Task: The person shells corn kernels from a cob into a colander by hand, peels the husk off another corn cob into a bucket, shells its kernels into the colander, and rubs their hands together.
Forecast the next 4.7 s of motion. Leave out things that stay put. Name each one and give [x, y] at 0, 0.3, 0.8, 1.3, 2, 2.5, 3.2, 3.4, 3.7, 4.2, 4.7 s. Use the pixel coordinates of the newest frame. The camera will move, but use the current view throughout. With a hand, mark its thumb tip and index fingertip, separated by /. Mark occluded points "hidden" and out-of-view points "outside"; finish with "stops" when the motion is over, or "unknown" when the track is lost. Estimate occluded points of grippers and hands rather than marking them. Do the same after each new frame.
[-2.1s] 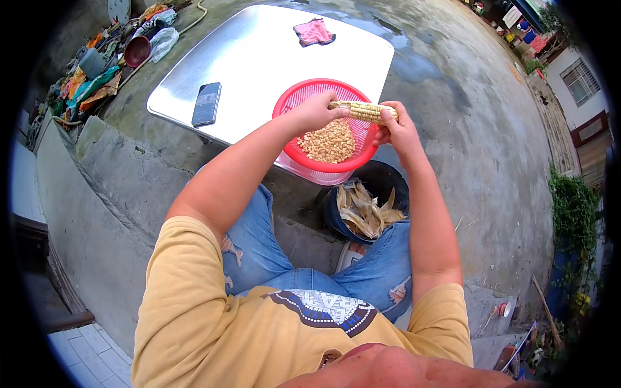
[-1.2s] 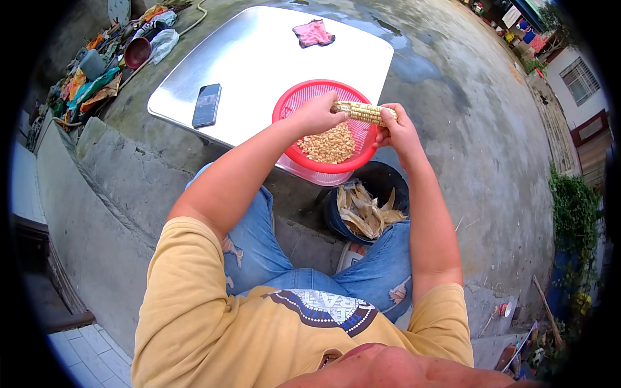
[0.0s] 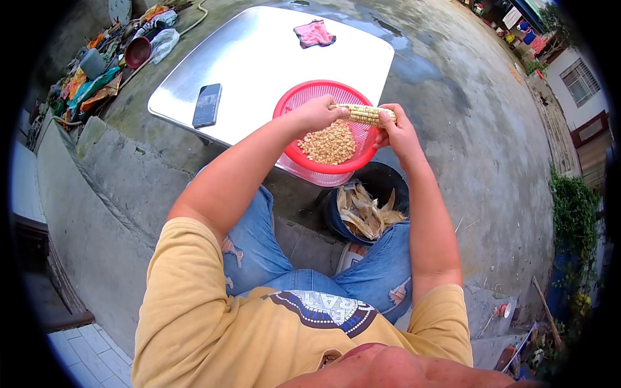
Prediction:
left hand: [346, 110]/[336, 115] [348, 110]/[338, 120] [347, 112]/[340, 118] [347, 112]/[345, 121] [348, 111]/[343, 122] [348, 109]/[342, 122] [352, 115]/[343, 123] [352, 117]/[343, 123] [349, 117]/[342, 123] [350, 116]/[353, 115] [351, 119]/[352, 119]

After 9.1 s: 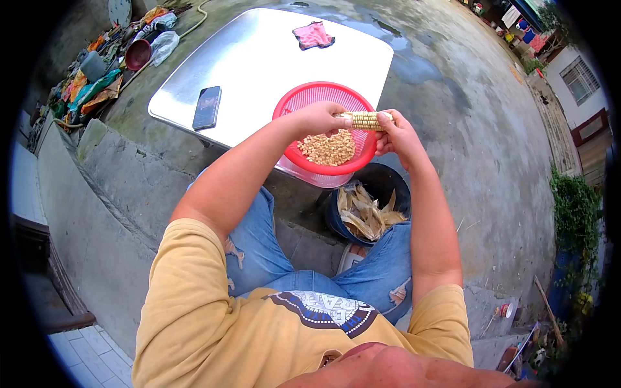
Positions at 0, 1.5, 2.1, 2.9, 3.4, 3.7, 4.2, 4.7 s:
left hand: [350, 124]/[350, 125] [348, 124]/[352, 121] [349, 128]/[352, 120] [349, 127]/[354, 123] [346, 125]/[352, 121] [345, 126]/[351, 119] [377, 107]/[371, 72] [365, 70]/[393, 94]
right hand: [379, 113]/[375, 120] [375, 115]/[372, 119] [376, 115]/[373, 119] [373, 116]/[370, 120] [372, 116]/[370, 119] [367, 120]/[370, 117] [384, 99]/[369, 98] [442, 91]/[430, 88]

